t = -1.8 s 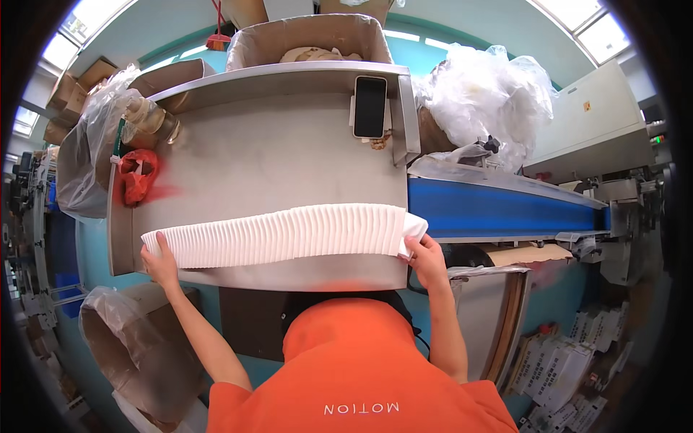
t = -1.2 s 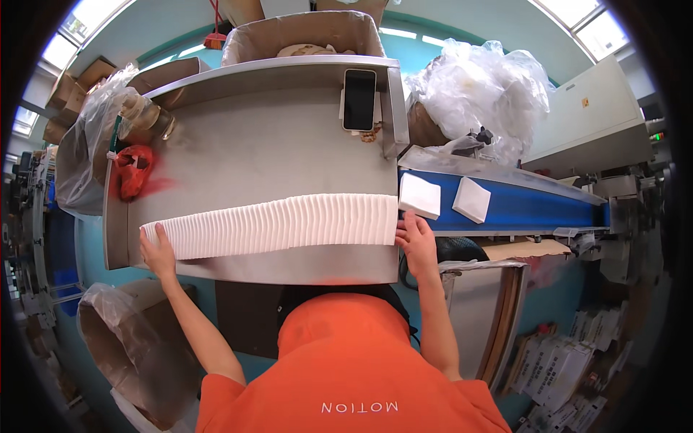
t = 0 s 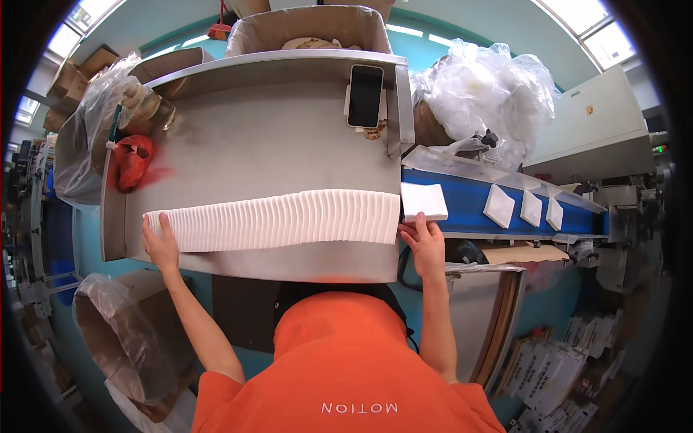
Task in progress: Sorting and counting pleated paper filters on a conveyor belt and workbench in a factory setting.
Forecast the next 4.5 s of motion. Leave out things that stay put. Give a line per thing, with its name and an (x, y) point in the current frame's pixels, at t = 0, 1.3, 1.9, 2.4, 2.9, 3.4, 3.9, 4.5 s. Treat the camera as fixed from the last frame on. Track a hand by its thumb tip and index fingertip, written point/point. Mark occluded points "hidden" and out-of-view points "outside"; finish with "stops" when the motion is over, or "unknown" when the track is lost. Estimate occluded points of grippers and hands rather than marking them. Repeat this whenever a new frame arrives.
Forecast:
white folded paper filter: hidden hidden hidden hidden hidden hidden (412, 203) (482, 197)
left hand: (161, 217)/(146, 216) (167, 216)/(150, 215) (170, 216)/(152, 214) (173, 215)/(154, 213) (175, 212)/(155, 212) unknown
right hand: (415, 216)/(407, 216) (402, 211)/(399, 212) (391, 219)/(389, 219) (398, 217)/(390, 219) (399, 218)/(392, 219) (388, 212)/(381, 215) (409, 210)/(403, 208) (407, 208)/(400, 210)

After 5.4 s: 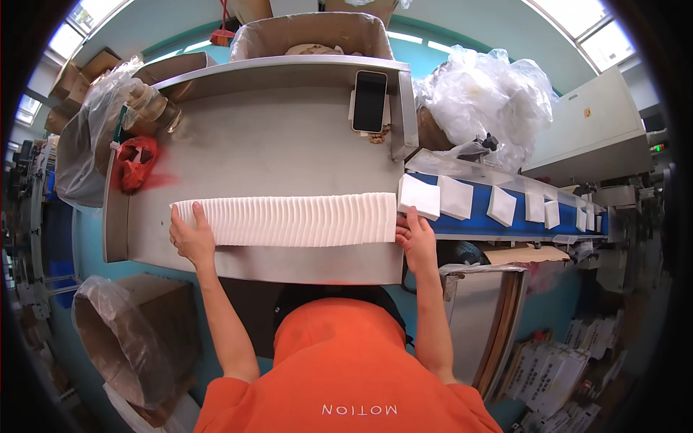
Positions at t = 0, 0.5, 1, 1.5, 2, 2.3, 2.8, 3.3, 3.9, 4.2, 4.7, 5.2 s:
row of white folded paper filters: (286, 221) (285, 221) (291, 220) (290, 217) (290, 217) (297, 217) stops
white folded paper filter: (419, 197) (481, 200) (481, 200) hidden hidden hidden hidden hidden hidden hidden hidden hidden
white folded paper filter: hidden hidden hidden hidden (412, 199) (433, 198) (433, 198) (433, 198) hidden hidden hidden hidden
white folded paper filter: hidden hidden hidden hidden hidden hidden (426, 201) (482, 205) hidden hidden hidden hidden
left hand: (195, 207)/(172, 208) (197, 207)/(174, 209) (209, 210)/(180, 210) stops
right hand: (409, 210)/(400, 212) (393, 221)/(391, 213) (397, 217)/(385, 215) (390, 216)/(386, 215) (413, 209)/(407, 204) (404, 207)/(389, 213) (418, 214)/(407, 213) (395, 213)/(389, 216) (391, 218)/(386, 218) (404, 210)/(394, 213) (393, 213)/(387, 216) (388, 213)/(383, 214)

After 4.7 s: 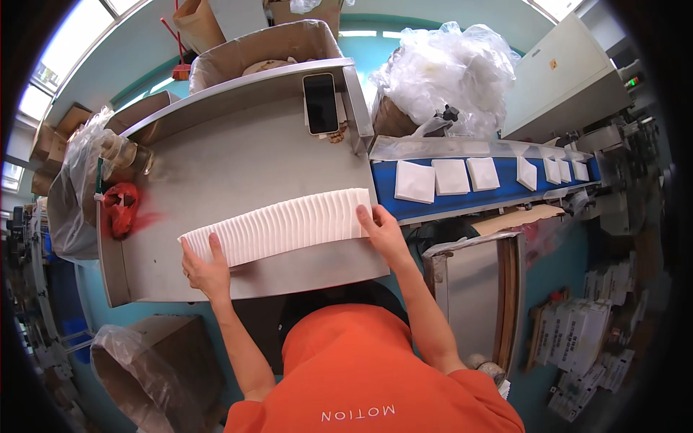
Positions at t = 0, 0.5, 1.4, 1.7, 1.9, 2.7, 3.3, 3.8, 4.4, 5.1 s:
row of white folded paper filters: (276, 226) (275, 229) (278, 228) (272, 230) (273, 230) (279, 231) (287, 227) (288, 224) (297, 223) (297, 218)
white folded paper filter: hidden hidden hidden (364, 219) (394, 178) hidden hidden hidden hidden hidden
right hand: (366, 206)/(363, 211) (361, 208)/(358, 210) (370, 200)/(365, 207) (363, 215)/(357, 218) (374, 202)/(368, 206) (362, 213)/(357, 213) (362, 214)/(354, 217) (356, 217)/(348, 218) (394, 195)/(383, 197) (377, 211)/(368, 211)

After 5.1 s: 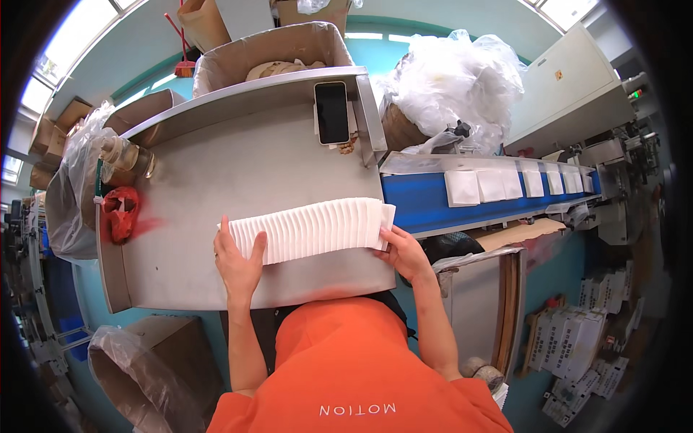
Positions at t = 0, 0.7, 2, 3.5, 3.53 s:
left hand: (261, 235)/(223, 218) (265, 232)/(227, 212) (284, 228)/(246, 207) (291, 232)/(251, 206) (293, 232)/(253, 206)
right hand: (386, 225)/(377, 224) (400, 211)/(392, 213) (368, 219)/(366, 221) (389, 216)/(380, 218) (384, 216)/(374, 222)

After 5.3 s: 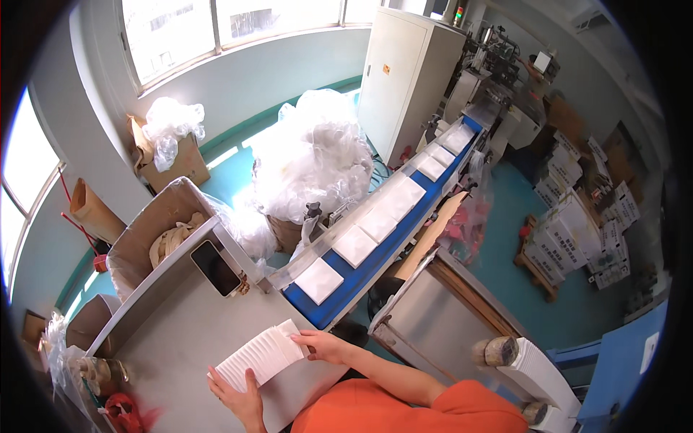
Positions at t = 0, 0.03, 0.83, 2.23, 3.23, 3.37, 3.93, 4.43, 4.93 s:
left hand: (248, 373)/(209, 368) (247, 373)/(208, 368) (256, 372)/(214, 368) (262, 373)/(217, 368) (276, 363)/(230, 357) (277, 361)/(231, 354) (287, 359)/(242, 348) (291, 356)/(243, 345) (285, 358)/(248, 346)
right hand: (291, 336)/(287, 342) (293, 338)/(289, 343) (313, 319)/(310, 317) (312, 315)/(309, 318) (299, 330)/(296, 336) (297, 334)/(296, 338) (296, 329)/(298, 330) (295, 346)/(293, 345) (300, 322)/(301, 323)

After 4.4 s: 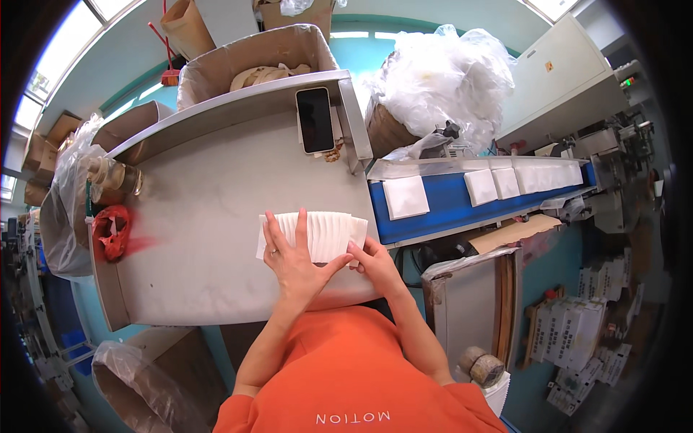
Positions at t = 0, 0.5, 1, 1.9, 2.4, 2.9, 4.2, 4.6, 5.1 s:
row of white folded paper filters: (309, 236) (320, 235) (319, 237) (295, 233) (294, 234) (313, 236) (313, 236) (315, 235) (329, 221)
white folded paper filter: hidden hidden hidden (354, 210) (383, 198) (439, 194) hidden hidden hidden
white folded paper filter: hidden hidden hidden hidden hidden hidden (372, 218) (429, 195) hidden
left hand: (344, 253)/(303, 213) (334, 251)/(307, 216) (340, 251)/(313, 217) (315, 247)/(287, 213) (315, 247)/(288, 215) (337, 251)/(308, 216) (337, 251)/(314, 216) (341, 252)/(318, 218) (343, 235)/(296, 209)
right hand: (351, 244)/(345, 241) (372, 224)/(367, 225) (385, 225)/(377, 226) (362, 221)/(353, 225) (387, 212)/(376, 215) (356, 232)/(347, 237) (383, 226)/(375, 225) (354, 239)/(348, 237) (355, 218)/(346, 218)

